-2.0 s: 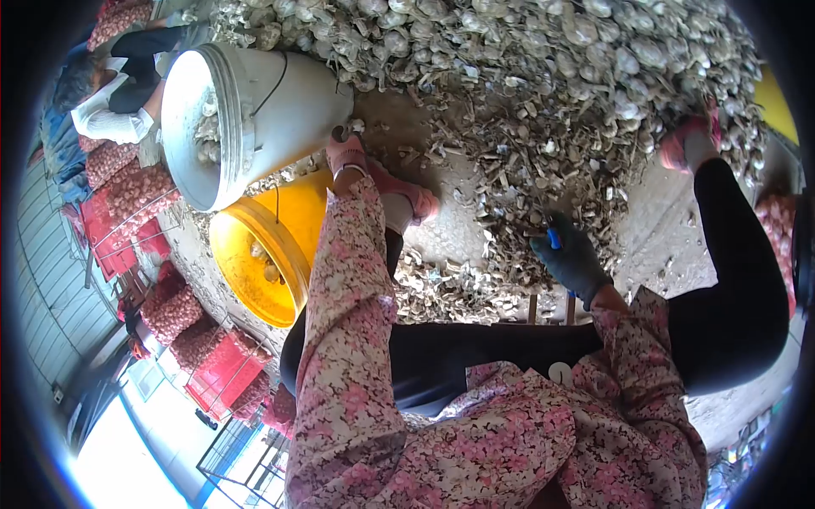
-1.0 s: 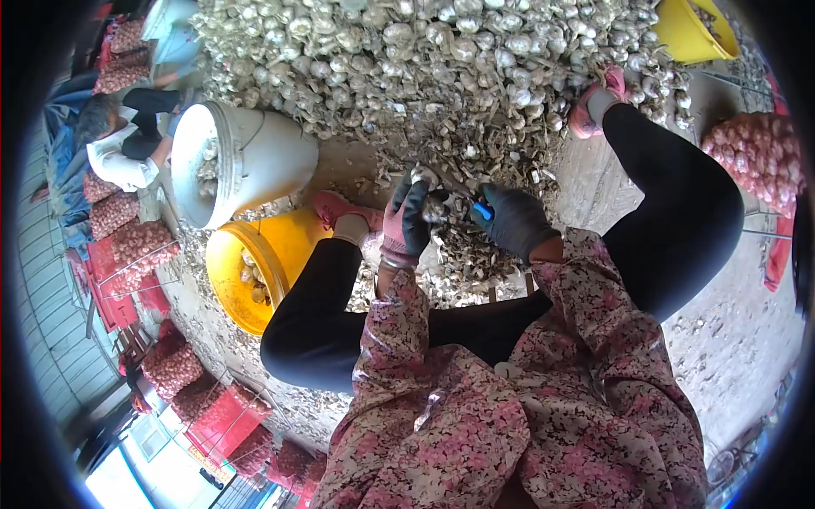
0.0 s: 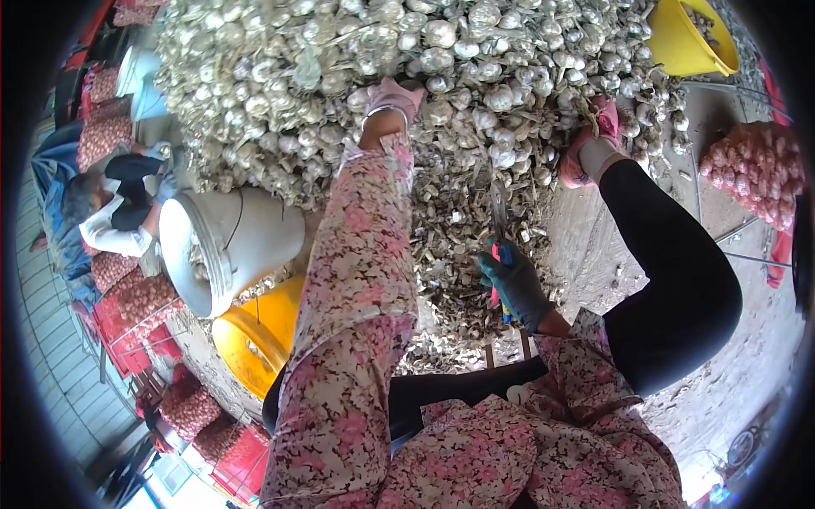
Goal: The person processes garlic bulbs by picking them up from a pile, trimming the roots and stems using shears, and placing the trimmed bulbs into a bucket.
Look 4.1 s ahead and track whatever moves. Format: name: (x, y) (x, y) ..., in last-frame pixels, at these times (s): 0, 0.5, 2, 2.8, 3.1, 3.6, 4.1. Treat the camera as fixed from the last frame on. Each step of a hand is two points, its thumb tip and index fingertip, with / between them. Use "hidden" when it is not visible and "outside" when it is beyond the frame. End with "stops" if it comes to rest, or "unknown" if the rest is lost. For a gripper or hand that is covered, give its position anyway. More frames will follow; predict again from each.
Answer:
shears with blue and red handles: (498, 242) (501, 253) (478, 311) (477, 263) (481, 270) (465, 278) (474, 307)
garlic bulb: hidden (419, 188) (435, 301) hidden hidden hidden hidden
brownish garlic bulb: hidden hidden (395, 215) (395, 215) (400, 206) (422, 250) (432, 289)
left hand: (419, 90)/(389, 82) (403, 176)/(421, 175) (457, 314)/(434, 286) (329, 258)/(322, 252) (408, 217)/(380, 193) (440, 264)/(416, 233) (453, 302)/(427, 271)
right hand: (482, 253)/(488, 254) (496, 265)/(516, 227) (483, 329)/(491, 289) (466, 279)/(465, 288) (475, 293)/(490, 274) (476, 296)/(488, 254) (484, 331)/(495, 288)

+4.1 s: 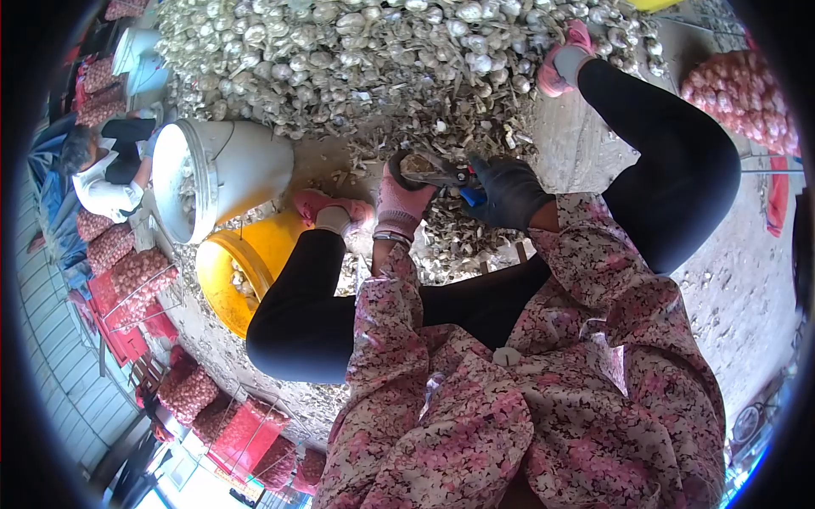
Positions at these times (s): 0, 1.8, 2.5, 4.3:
shears with blue and red handles: (460, 182) (492, 137) (488, 112) (489, 132)
left hand: (438, 179)/(409, 152) (307, 76)/(312, 67) (418, 70)/(398, 48) (365, 7)/(359, 4)
right hand: (473, 209)/(479, 163) (478, 139)/(474, 150) (485, 123)/(501, 90) (473, 139)/(476, 149)

